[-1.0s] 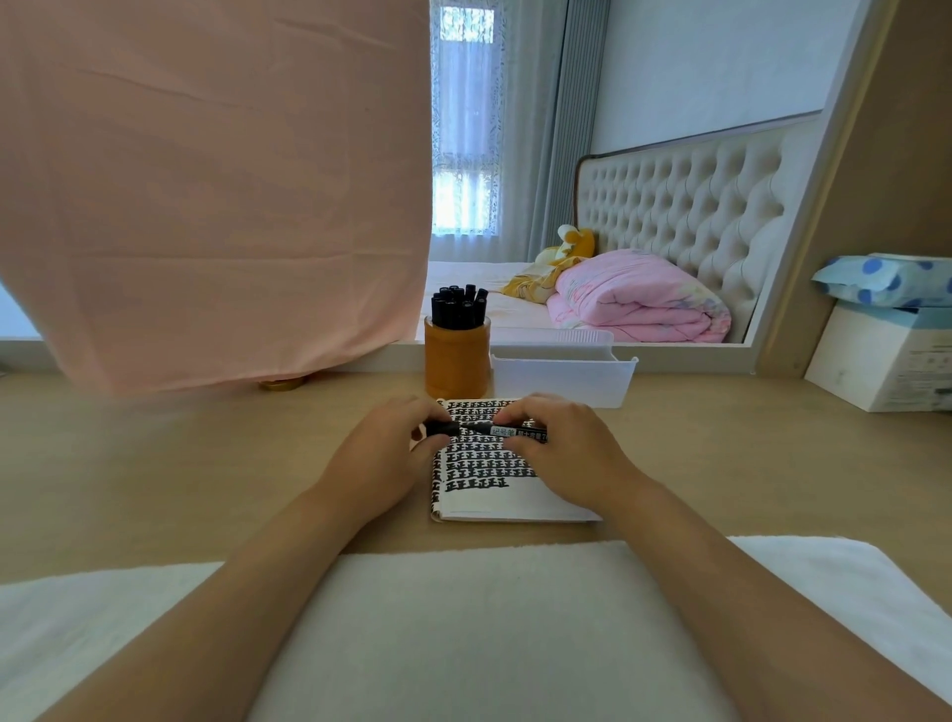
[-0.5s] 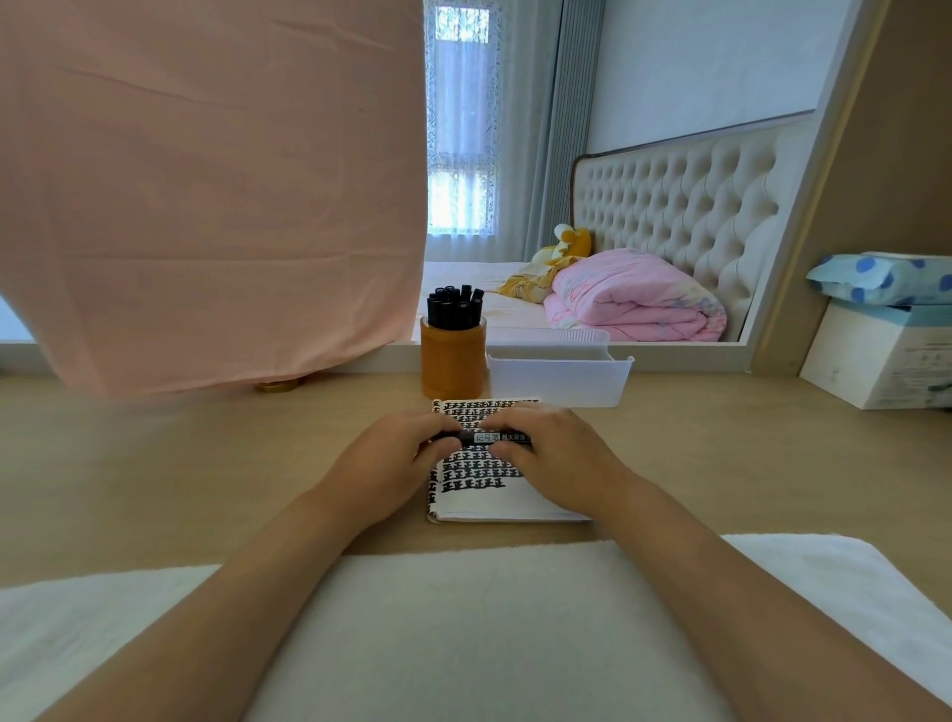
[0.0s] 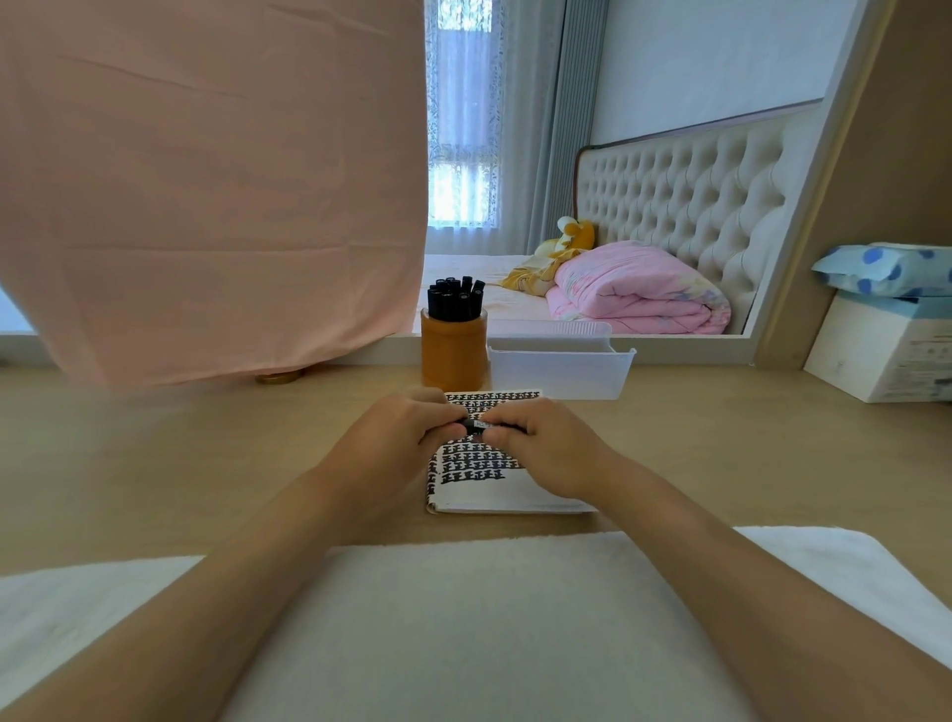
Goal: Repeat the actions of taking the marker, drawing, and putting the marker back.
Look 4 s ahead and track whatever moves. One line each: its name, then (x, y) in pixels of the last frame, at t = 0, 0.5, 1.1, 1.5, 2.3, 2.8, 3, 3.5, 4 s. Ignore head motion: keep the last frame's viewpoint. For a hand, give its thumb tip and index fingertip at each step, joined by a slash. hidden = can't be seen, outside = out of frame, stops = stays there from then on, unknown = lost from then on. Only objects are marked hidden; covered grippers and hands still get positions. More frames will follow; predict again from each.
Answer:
black marker: (485, 426) (505, 363) (502, 271) (485, 267) (470, 286) (468, 298) (466, 296) (472, 292) hidden
black marker cap: (466, 426) (485, 345) (518, 246) (496, 238) (473, 260) (473, 274) (468, 275) (472, 270) hidden
left hand: (463, 425)/(474, 422) (459, 345)/(469, 321) (477, 312)/(448, 265) (476, 305)/(444, 259) (460, 308)/(441, 261) (461, 296)/(439, 258) (458, 308)/(439, 266) (454, 301)/(436, 256) (454, 299)/(443, 267)
right hand: (482, 427)/(472, 439) (511, 370)/(497, 359) (500, 275)/(498, 265) (485, 269)/(480, 265) (471, 286)/(464, 281) (470, 288)/(463, 280) (472, 256)/(458, 254) (475, 252)/(462, 242) (466, 289)/(461, 270)

